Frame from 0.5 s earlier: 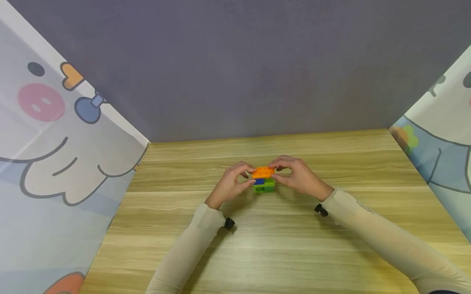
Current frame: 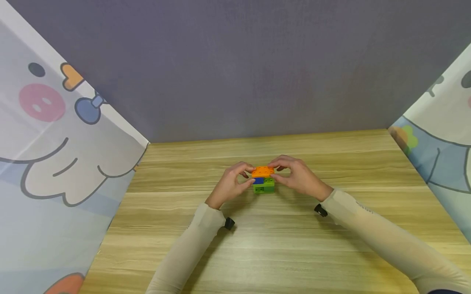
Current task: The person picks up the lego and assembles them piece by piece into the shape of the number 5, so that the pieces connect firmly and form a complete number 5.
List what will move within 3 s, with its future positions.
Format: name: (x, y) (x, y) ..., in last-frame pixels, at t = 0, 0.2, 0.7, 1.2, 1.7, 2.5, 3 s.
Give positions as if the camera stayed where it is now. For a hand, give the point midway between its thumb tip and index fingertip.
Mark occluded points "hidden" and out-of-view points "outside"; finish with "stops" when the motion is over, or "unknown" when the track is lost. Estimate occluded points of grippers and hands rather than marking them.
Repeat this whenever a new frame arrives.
left hand: (256, 179) (255, 176) (248, 165) (245, 160) (244, 159) (255, 166) (255, 168)
right hand: (270, 175) (271, 173) (271, 177) (266, 185) stops

